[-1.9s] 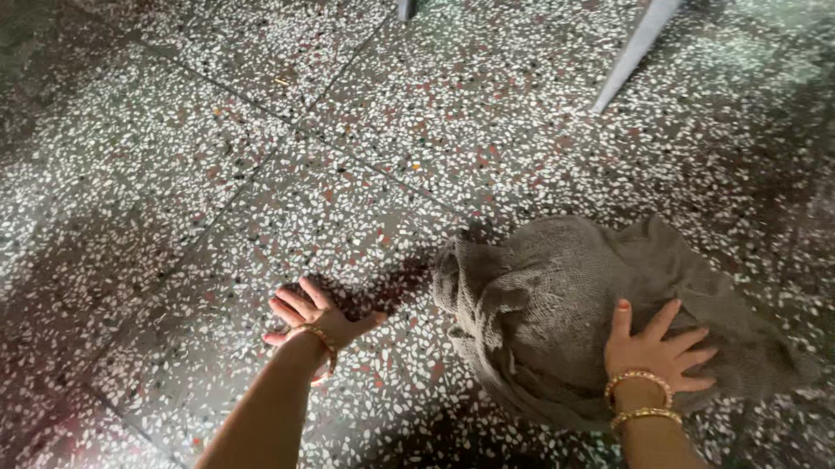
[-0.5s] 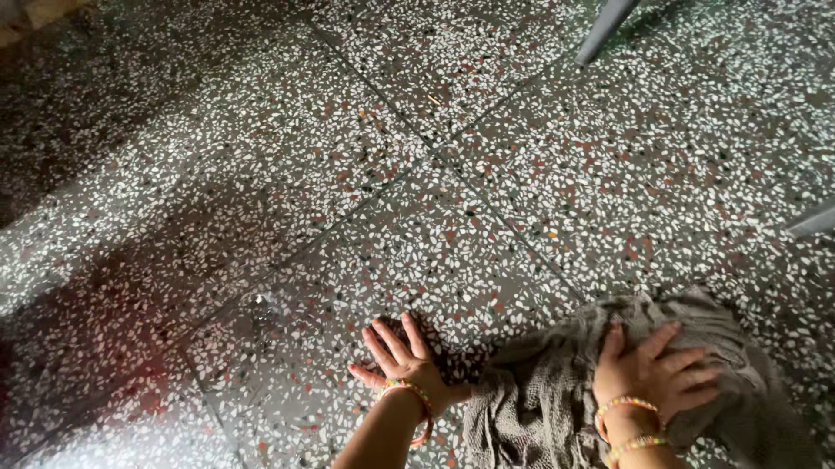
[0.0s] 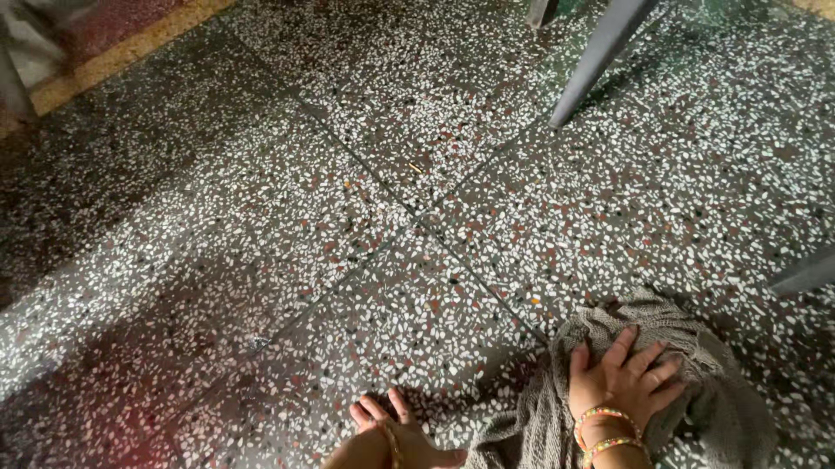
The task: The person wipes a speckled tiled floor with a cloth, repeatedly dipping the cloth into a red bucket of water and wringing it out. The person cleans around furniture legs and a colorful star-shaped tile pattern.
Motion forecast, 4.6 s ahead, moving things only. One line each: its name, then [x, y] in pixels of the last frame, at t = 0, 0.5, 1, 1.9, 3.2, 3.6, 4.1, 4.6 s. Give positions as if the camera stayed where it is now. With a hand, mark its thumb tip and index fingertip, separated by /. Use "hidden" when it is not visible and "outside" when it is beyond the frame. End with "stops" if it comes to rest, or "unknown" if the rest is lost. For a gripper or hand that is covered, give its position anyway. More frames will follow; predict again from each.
grey-brown cleaning cloth: [633, 391] [640, 302] [594, 221] [274, 179] [522, 313] [520, 319] [514, 324] [391, 213]
left hand: [459, 451]/[390, 392] [346, 239]/[296, 242] [344, 234]/[292, 237] [348, 247]/[291, 240] [337, 228]/[288, 231] [329, 238]/[295, 239] [221, 299]/[169, 307] [198, 291]/[145, 300]
right hand: [583, 345]/[636, 328] [606, 264]/[654, 242] [574, 182]/[611, 171] [257, 171]/[247, 156] [524, 344]/[564, 339] [521, 346]/[563, 329] [523, 348]/[569, 339] [382, 172]/[418, 161]

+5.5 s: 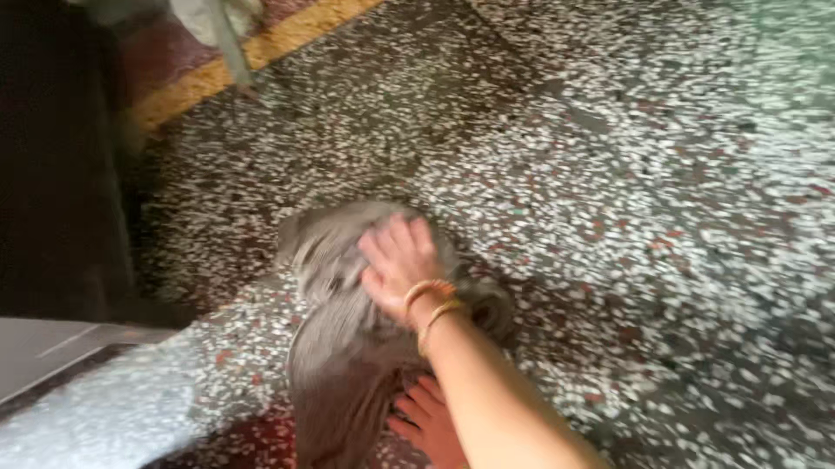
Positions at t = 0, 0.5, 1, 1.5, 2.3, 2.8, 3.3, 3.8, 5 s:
grey-brown cleaning cloth: [365, 306] [677, 419] outside outside outside outside outside outside outside
left hand: [463, 376]/[418, 376] [467, 380]/[404, 369] [468, 371]/[406, 368] outside/[448, 448] outside outside outside outside outside
right hand: [371, 274]/[372, 242] [717, 463]/[775, 428] outside outside unknown

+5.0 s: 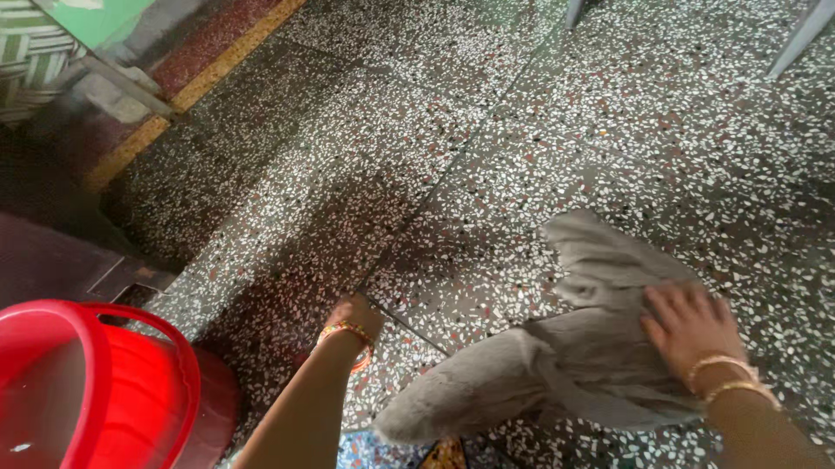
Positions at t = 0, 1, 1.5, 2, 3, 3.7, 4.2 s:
grey-brown cleaning cloth: [594, 345] [451, 233] [514, 253] outside outside outside outside
left hand: [372, 313]/[359, 304] [442, 307]/[373, 268] [444, 314]/[374, 272] [446, 307]/[375, 267] [442, 298]/[370, 259] outside/[620, 398] [619, 445]/[612, 396]
right hand: [650, 324]/[654, 289] [377, 243]/[377, 218] [518, 227]/[537, 211] outside outside outside [653, 442]/[678, 414]

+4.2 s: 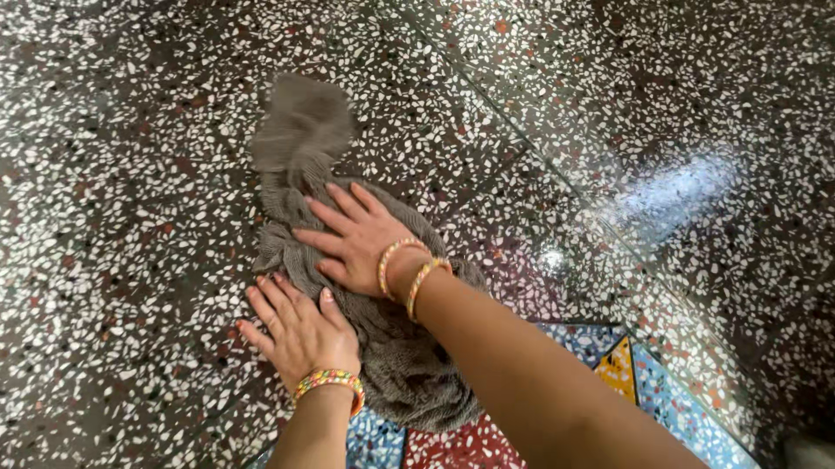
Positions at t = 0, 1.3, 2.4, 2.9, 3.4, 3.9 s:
grey-brown cleaning cloth: [365, 274] [475, 354] [628, 435] [431, 397] [642, 372] [655, 340]
left hand: [325, 292]/[277, 276] [333, 286]/[278, 268] [333, 288]/[277, 270] [333, 286]/[280, 268] [334, 287]/[277, 271] [450, 201]/[385, 184]
right hand: [314, 265]/[292, 228] [432, 428]/[451, 372] outside/[620, 467] [427, 426]/[416, 377] [699, 381]/[748, 362] [729, 333]/[776, 313]

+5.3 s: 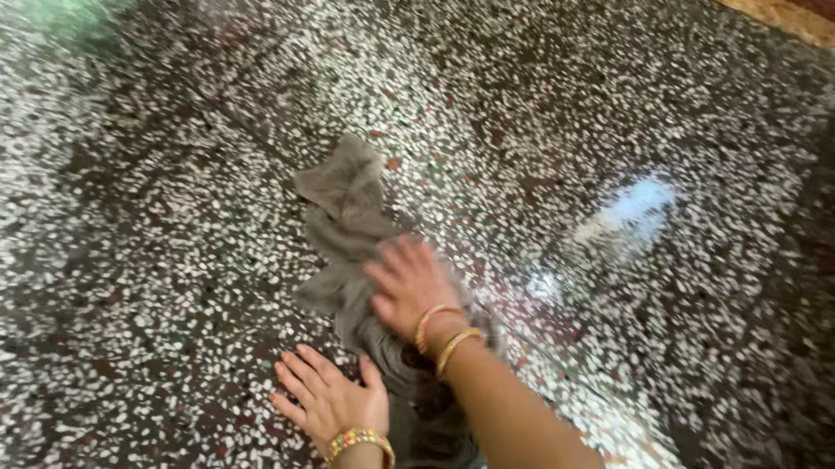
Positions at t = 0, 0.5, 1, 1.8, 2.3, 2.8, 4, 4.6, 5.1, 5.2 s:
grey-brown cleaning cloth: [385, 287] [632, 386] [636, 373] [522, 256] [547, 222] hidden [612, 385] [619, 383] [638, 394] [623, 460]
left hand: [363, 361]/[296, 349] [369, 352]/[295, 349] [419, 271]/[356, 264] [419, 271]/[358, 264] [418, 272]/[356, 266] [418, 268]/[355, 262] [441, 409]/[392, 372] stops
right hand: [378, 299]/[374, 266] [671, 367]/[711, 346] [663, 365]/[706, 342] [480, 215]/[491, 183] [595, 199]/[590, 176] unknown

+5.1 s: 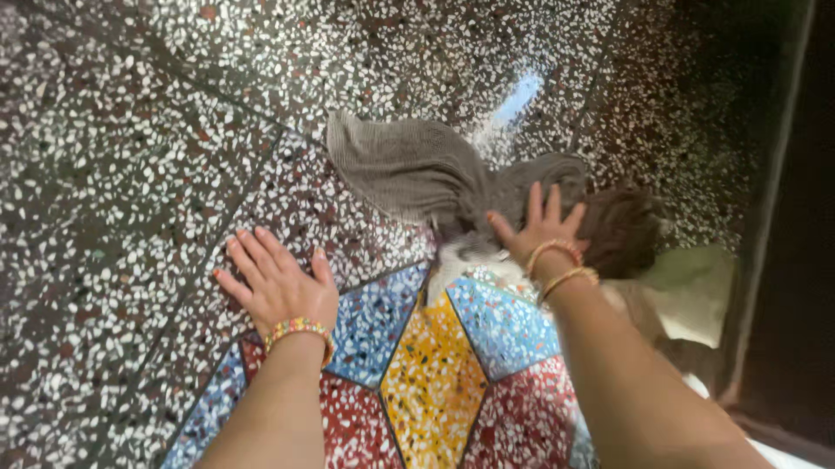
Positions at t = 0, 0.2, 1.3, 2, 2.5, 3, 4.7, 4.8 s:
grey-brown cleaning cloth: [496, 208] [484, 258] [464, 327] outside [493, 375] [492, 236] [177, 457] outside
left hand: [318, 256]/[254, 231] [317, 254]/[252, 229] [360, 309]/[311, 269] outside/[398, 427] outside outside outside outside
right hand: [492, 220]/[537, 187] [466, 292]/[506, 242] [463, 325]/[483, 257] outside [475, 376]/[489, 313] [475, 232]/[503, 193] outside/[126, 428] outside

